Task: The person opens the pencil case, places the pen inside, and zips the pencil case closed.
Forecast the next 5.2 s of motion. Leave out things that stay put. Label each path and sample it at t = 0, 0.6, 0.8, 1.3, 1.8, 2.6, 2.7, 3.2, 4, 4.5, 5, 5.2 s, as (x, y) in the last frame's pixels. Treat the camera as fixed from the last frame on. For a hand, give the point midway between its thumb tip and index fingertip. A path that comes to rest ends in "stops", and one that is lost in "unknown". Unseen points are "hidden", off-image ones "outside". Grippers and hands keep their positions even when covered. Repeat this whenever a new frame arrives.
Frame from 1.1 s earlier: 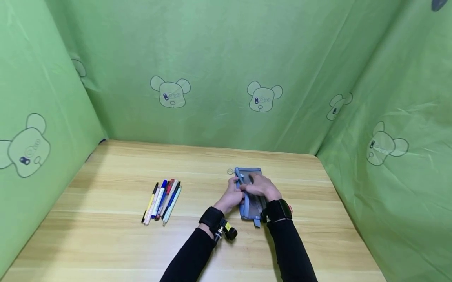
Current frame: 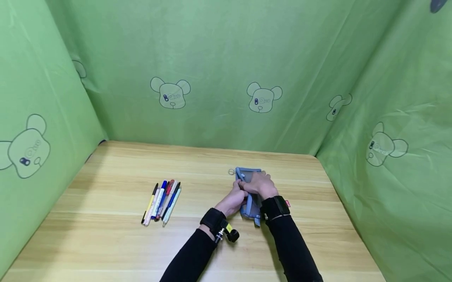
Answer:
left hand: (246, 187) (246, 188) (247, 188) (247, 186) (244, 185) (226, 189) (219, 190) (191, 195) (181, 195) (181, 197) (185, 200) (189, 199)

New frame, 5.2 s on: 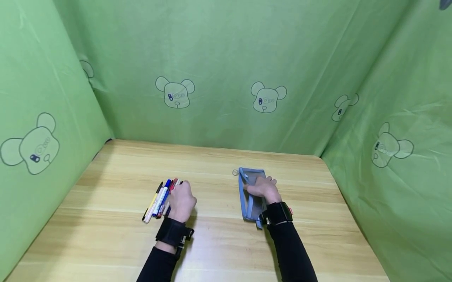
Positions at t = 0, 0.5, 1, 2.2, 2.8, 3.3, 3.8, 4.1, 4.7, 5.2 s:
pale mint green pen: hidden (203, 196) (213, 196) (240, 197) (243, 197) (245, 195) hidden hidden hidden hidden
left hand: (192, 198) (208, 193) (217, 193) (244, 193) (246, 193) (247, 194) (249, 194) (251, 195) stops

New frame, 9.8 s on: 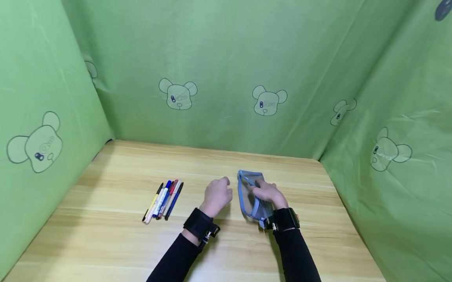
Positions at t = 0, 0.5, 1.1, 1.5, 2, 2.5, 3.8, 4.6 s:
dark blue pen with black cap: (174, 201) (174, 201) hidden hidden hidden hidden (213, 196) (231, 199)
left hand: (232, 187) (201, 189) (185, 191) (184, 192) (185, 192) (185, 194) (217, 197) (235, 196)

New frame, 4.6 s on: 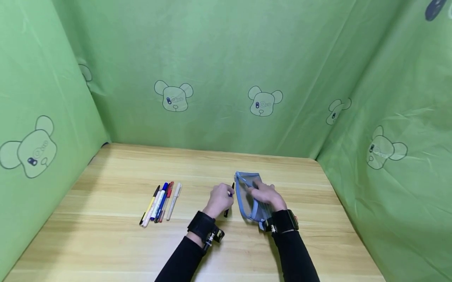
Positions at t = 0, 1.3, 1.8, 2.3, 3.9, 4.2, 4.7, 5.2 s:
dark blue pen with black cap: (230, 200) (244, 201) (249, 200) (251, 200) hidden hidden hidden hidden
left hand: (233, 197) (250, 197) stops

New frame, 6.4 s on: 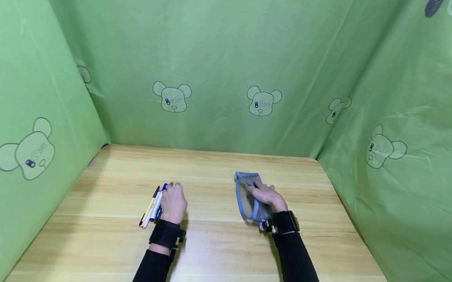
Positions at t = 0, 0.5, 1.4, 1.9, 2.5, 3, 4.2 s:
white capped pen: (174, 201) (176, 200) (189, 198) (201, 197) (221, 199) (233, 201) (248, 200)
left hand: (180, 194) (178, 195) (192, 196) (204, 193) (224, 193) (236, 194) (248, 194)

